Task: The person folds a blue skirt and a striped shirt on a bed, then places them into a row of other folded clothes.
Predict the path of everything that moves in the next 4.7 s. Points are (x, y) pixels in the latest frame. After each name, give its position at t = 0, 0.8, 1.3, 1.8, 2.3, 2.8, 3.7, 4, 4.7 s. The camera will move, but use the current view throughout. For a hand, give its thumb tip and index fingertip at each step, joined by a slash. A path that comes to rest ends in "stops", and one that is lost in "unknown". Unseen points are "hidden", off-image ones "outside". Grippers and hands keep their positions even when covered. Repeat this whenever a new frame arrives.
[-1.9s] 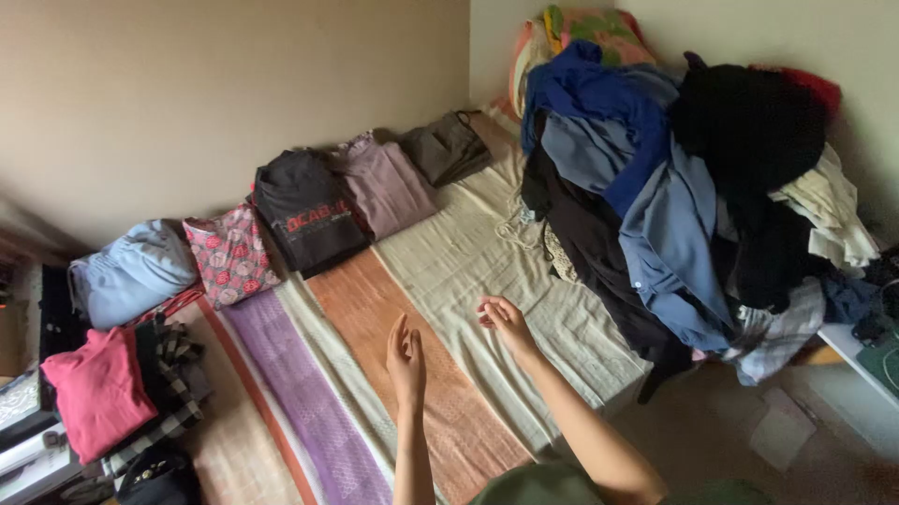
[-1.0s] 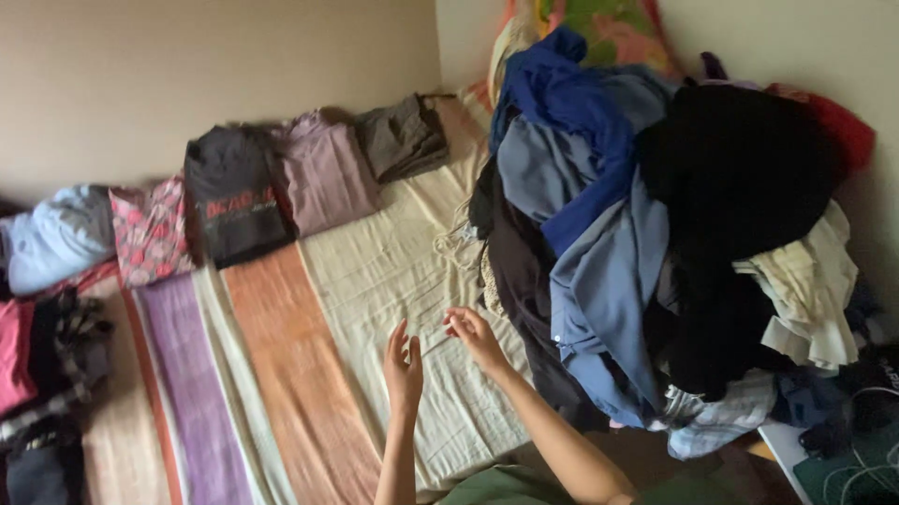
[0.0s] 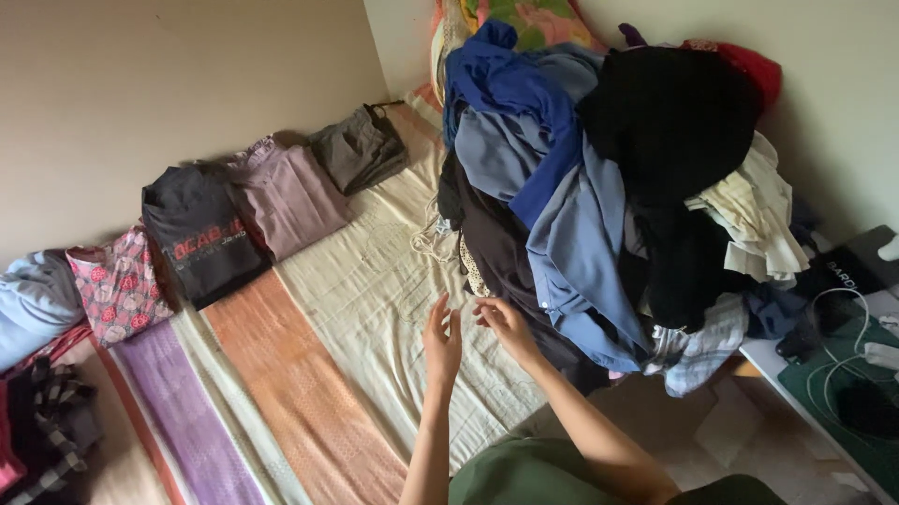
royal blue skirt: (534, 98) (534, 98) (533, 90) (498, 136) (503, 200) (455, 372) (405, 388) (417, 410) (441, 401)
left hand: (457, 312)/(446, 293) (482, 278)/(476, 262) (533, 250)/(526, 236) (523, 214)/(500, 211) (522, 315)/(498, 301) (406, 341)/(395, 331) (300, 416)/(293, 402) (319, 396)/(294, 390) (432, 400)/(398, 383)
right hand: (482, 309)/(474, 302) (539, 260)/(533, 256) (545, 159)/(582, 145) (529, 245)/(520, 236) (518, 189)/(509, 195) (420, 388)/(424, 384) (395, 318)/(385, 312) (375, 357)/(376, 337) (396, 358)/(392, 361)

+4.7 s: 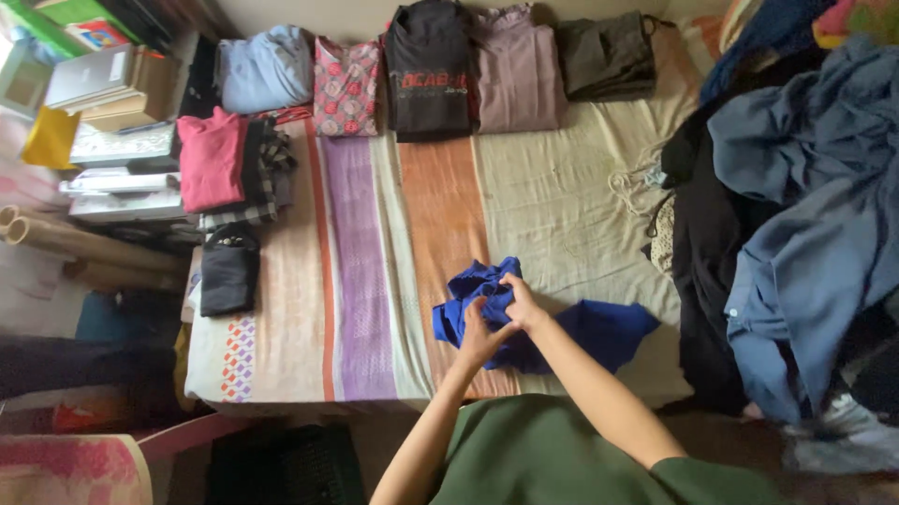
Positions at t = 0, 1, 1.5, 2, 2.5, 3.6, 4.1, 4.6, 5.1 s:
royal blue skirt: (523, 334) (504, 330) (509, 332) (515, 330) (516, 325) (502, 295) (525, 234) (526, 267) (465, 270)
left hand: (524, 331)/(497, 299) (434, 323)/(431, 309) (461, 260)/(457, 255) (468, 274)/(470, 265) (474, 278)/(474, 269) (419, 244)/(419, 243) (416, 250)/(451, 238) (445, 320)/(442, 308) (313, 303)/(307, 300)
right hand: (499, 276)/(494, 276) (488, 268)/(493, 263) (491, 273)/(474, 265) (489, 275)/(483, 267) (491, 273)/(486, 263) (543, 197)/(537, 195) (456, 284)/(453, 254) (506, 282)/(499, 284) (598, 263)/(586, 258)

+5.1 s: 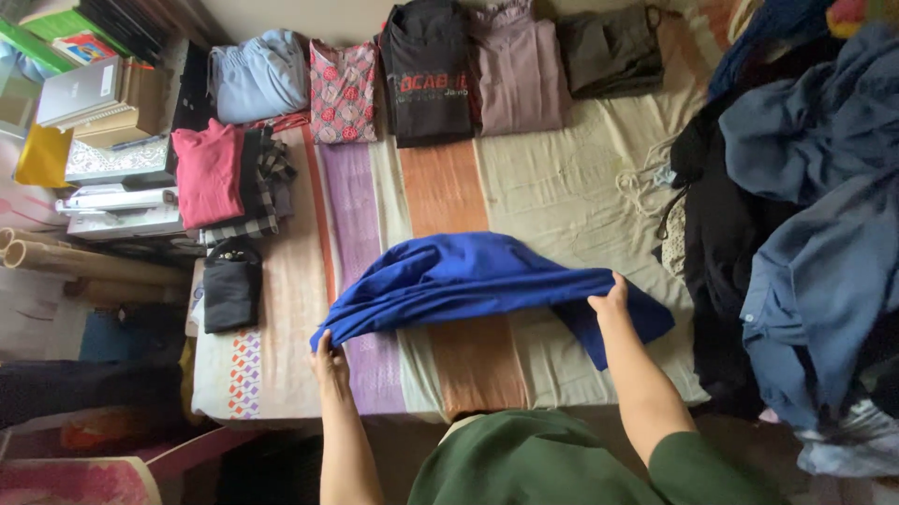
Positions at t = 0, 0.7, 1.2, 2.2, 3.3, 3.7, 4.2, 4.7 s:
royal blue skirt: (478, 278) (505, 185) (508, 227) (514, 215) (505, 256) (491, 259) (507, 300) (498, 297)
left hand: (323, 319)/(317, 316) (312, 240)/(295, 229) (437, 275)/(426, 264) (387, 236)/(388, 241) (355, 318)/(352, 313) (320, 319)/(315, 306) (323, 364)/(314, 363) (320, 358)/(315, 369)
right hand: (615, 266)/(602, 261) (680, 219)/(685, 203) (475, 287)/(478, 274) (421, 244)/(407, 231) (616, 305)/(612, 305) (680, 299)/(653, 293) (750, 366)/(750, 369) (727, 323)/(740, 324)

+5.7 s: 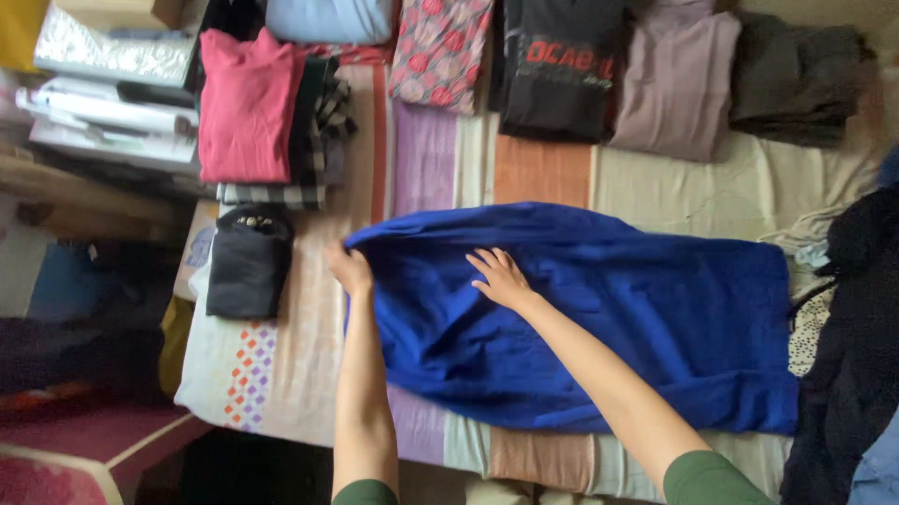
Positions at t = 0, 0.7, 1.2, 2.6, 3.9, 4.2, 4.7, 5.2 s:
royal blue skirt: (569, 316) (557, 308) (548, 334) (560, 295) (556, 286) (552, 288) (539, 282) (539, 305)
left hand: (352, 245)/(343, 238) (475, 261)/(476, 250) (593, 267)/(586, 262) (544, 194)/(541, 195) (561, 205)/(557, 183) (560, 185)/(551, 174) (599, 417)/(590, 382) (472, 399)/(476, 392)
right hand: (473, 284)/(466, 254) (559, 235)/(565, 217) (613, 265)/(619, 260) (781, 213)/(777, 217) (759, 185)/(758, 182) (746, 190)/(773, 181) (667, 407)/(666, 388) (684, 465)/(668, 426)

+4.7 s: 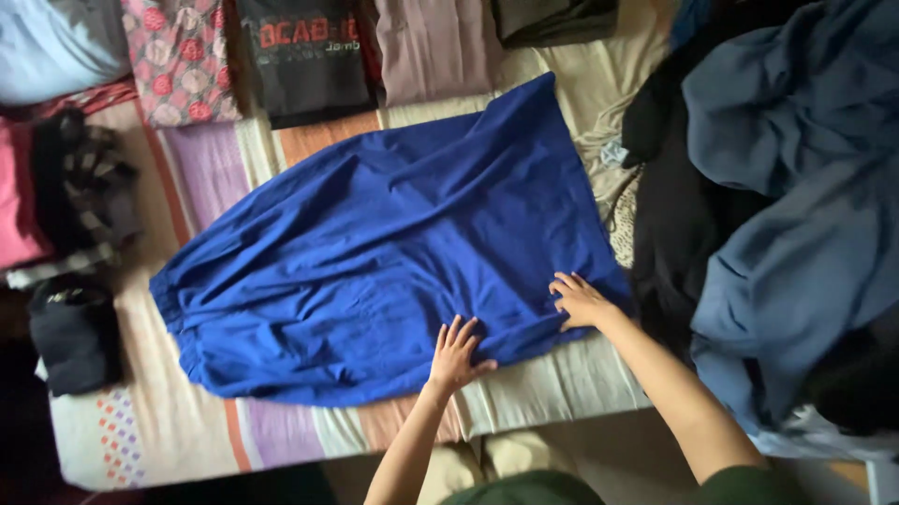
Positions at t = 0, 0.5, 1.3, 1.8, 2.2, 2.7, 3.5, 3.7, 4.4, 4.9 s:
royal blue skirt: (400, 252) (410, 275) (399, 242) (430, 239) (421, 233) (410, 232) (392, 247) (393, 273) (394, 286) (401, 285)
left hand: (492, 364)/(480, 332) (372, 387)/(376, 378) (259, 310)/(246, 288) (227, 336)/(225, 327) (204, 308)/(173, 308) (213, 307)/(204, 316) (204, 262)/(200, 254) (210, 320)/(208, 318) (478, 248)/(478, 238) (569, 280)/(593, 277)
right hand: (563, 329)/(558, 310) (594, 377)/(574, 344) (524, 248)/(527, 213) (342, 330)/(318, 301) (341, 331)/(321, 303) (368, 243)/(370, 235) (376, 216)/(381, 183) (414, 266)/(408, 264) (570, 226)/(580, 223) (648, 200)/(597, 204)

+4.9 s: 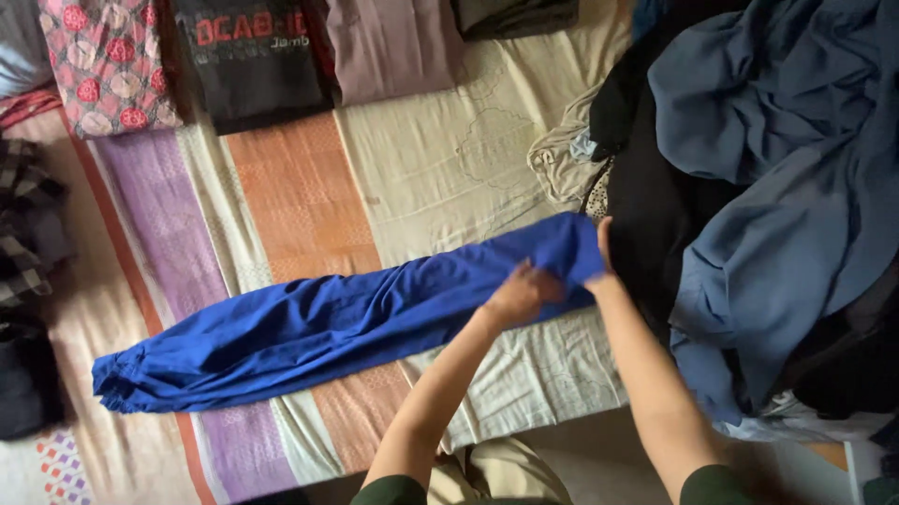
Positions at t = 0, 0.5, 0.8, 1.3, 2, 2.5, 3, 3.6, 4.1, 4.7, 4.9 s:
royal blue skirt: (368, 316) (356, 323) (366, 308) (348, 315) stops
left hand: (539, 301)/(562, 297) (413, 306)/(403, 288) (301, 288)/(291, 272) (312, 286)/(288, 274) (211, 336)/(199, 312) (147, 333)/(135, 338) (205, 338)/(191, 317) (282, 308)/(260, 287) (428, 283)/(416, 259) (373, 271)/(373, 260) (492, 301)/(486, 274)
right hand: (611, 219)/(563, 222) (554, 256)/(566, 236) (559, 210)/(573, 213) (543, 223)/(558, 199) (276, 346)/(259, 311) (218, 363)/(205, 327) (237, 345)/(221, 312) (415, 290)/(423, 258) (510, 287)/(514, 261) (544, 221)/(549, 211) (505, 264)/(516, 239)

